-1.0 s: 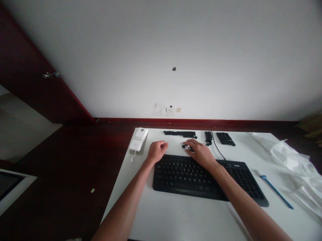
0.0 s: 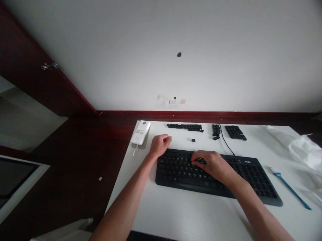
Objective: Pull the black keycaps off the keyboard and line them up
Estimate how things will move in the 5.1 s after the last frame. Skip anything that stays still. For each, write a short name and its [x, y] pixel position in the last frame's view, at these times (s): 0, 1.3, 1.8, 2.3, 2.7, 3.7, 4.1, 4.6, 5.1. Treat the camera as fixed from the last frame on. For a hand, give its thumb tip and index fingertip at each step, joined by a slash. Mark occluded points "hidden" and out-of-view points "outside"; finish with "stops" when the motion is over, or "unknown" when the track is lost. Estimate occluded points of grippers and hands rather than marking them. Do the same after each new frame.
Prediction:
small metal keycap puller: [201, 160] [200, 164] [218, 148] [200, 155] [197, 159] [198, 160] [199, 160] [196, 161] [217, 155]
right hand: [195, 162]/[191, 162] [193, 165]/[190, 166] [203, 142]/[213, 157] [187, 151]/[196, 166] [183, 154]/[194, 166] [184, 155]/[196, 167] [185, 156]/[197, 166] [183, 155]/[195, 166] [201, 149]/[210, 165]

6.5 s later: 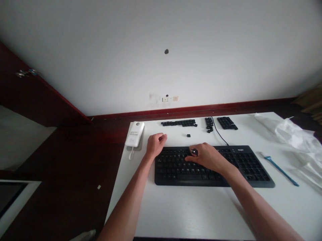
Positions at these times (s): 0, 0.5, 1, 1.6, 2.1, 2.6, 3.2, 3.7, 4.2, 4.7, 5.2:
black keycap: [189, 135] [189, 135] [189, 135] [194, 158] [194, 157] [194, 159] hidden hidden hidden hidden hidden
small metal keycap puller: [194, 152] [200, 138] [194, 134] [201, 157] [200, 156] [199, 156] [198, 155] [194, 155] [193, 154] [193, 151] [186, 151]
right hand: [186, 157]/[195, 158] [194, 138]/[192, 134] [191, 136]/[188, 135] [197, 159]/[192, 155] [197, 157]/[194, 155] [197, 157]/[196, 158] [197, 159]/[191, 156] [197, 160]/[193, 158] [197, 159]/[193, 159] [195, 156]/[195, 157] [194, 155]/[192, 156]

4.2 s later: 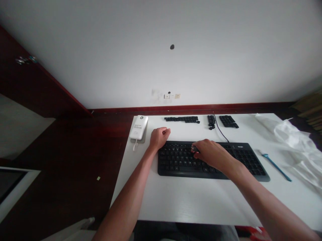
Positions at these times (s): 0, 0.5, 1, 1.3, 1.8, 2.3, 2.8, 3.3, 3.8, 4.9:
small metal keycap puller: [195, 149] [195, 146] [189, 146] [189, 146] [187, 144] [187, 144] [189, 144] [189, 145] [187, 145] [191, 122]
right hand: [198, 154]/[195, 154] [197, 150]/[197, 151] [197, 150]/[194, 150] [196, 151]/[194, 149] [197, 149]/[193, 150] [197, 154]/[194, 149] [197, 154]/[193, 148] [196, 153]/[192, 147] [197, 152]/[192, 148] [194, 123]/[186, 121]

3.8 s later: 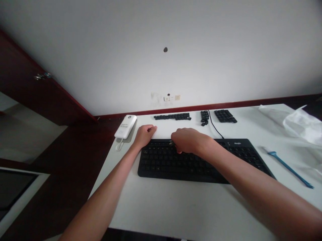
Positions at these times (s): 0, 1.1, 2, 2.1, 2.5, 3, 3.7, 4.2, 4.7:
black keycap: hidden [178, 119] [178, 125] stops
black keycap: hidden hidden hidden hidden [181, 119] [183, 124] [183, 125] hidden hidden
small metal keycap puller: [172, 143] [182, 118] [180, 120] [181, 121] [184, 116] [185, 118] [186, 118] [181, 121] [181, 122]
right hand: [182, 150]/[179, 146] [184, 119]/[176, 119] [180, 126]/[179, 125] [180, 126]/[179, 126] [183, 118]/[182, 119] [183, 121]/[184, 122] [184, 122]/[184, 124] [181, 125]/[176, 123] [180, 127]/[177, 127]

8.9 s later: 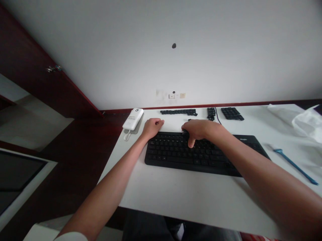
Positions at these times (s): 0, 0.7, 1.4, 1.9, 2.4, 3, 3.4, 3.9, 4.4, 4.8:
black keycap: [190, 120] [190, 120] [190, 120] [190, 120] [190, 120] [190, 120] [190, 120] [190, 120] [190, 119] [195, 139]
small metal keycap puller: [185, 131] [184, 131] [185, 132] [185, 133] [186, 132] [191, 128] [195, 126] [193, 113] [193, 114] [207, 135]
right hand: [192, 148]/[185, 134] [192, 148]/[186, 136] [191, 148]/[185, 135] [193, 146]/[187, 135] [194, 143]/[188, 134] [198, 150]/[192, 141] [198, 137]/[198, 132] [194, 119]/[192, 115] [192, 121]/[190, 119] [198, 140]/[194, 138]

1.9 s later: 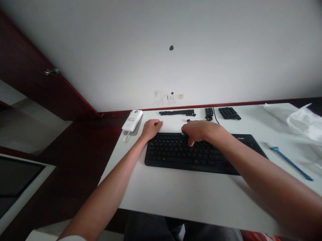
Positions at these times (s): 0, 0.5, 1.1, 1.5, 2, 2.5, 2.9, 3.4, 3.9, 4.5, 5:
black keycap: [188, 120] [188, 120] [188, 120] [188, 120] [188, 120] [188, 120] [193, 139] [193, 146] [192, 146] hidden hidden
small metal keycap puller: [184, 133] [185, 132] [190, 129] [194, 127] [191, 113] [191, 114] [206, 135] [204, 140] [203, 141] [212, 125] [209, 124]
right hand: [192, 146]/[186, 135] [192, 143]/[187, 134] [197, 150]/[190, 141] [197, 137]/[196, 132] [193, 120]/[190, 115] [190, 121]/[188, 119] [196, 141]/[193, 138] [195, 147]/[193, 145] [194, 147]/[193, 145] [196, 125]/[206, 134] [190, 123]/[207, 133]

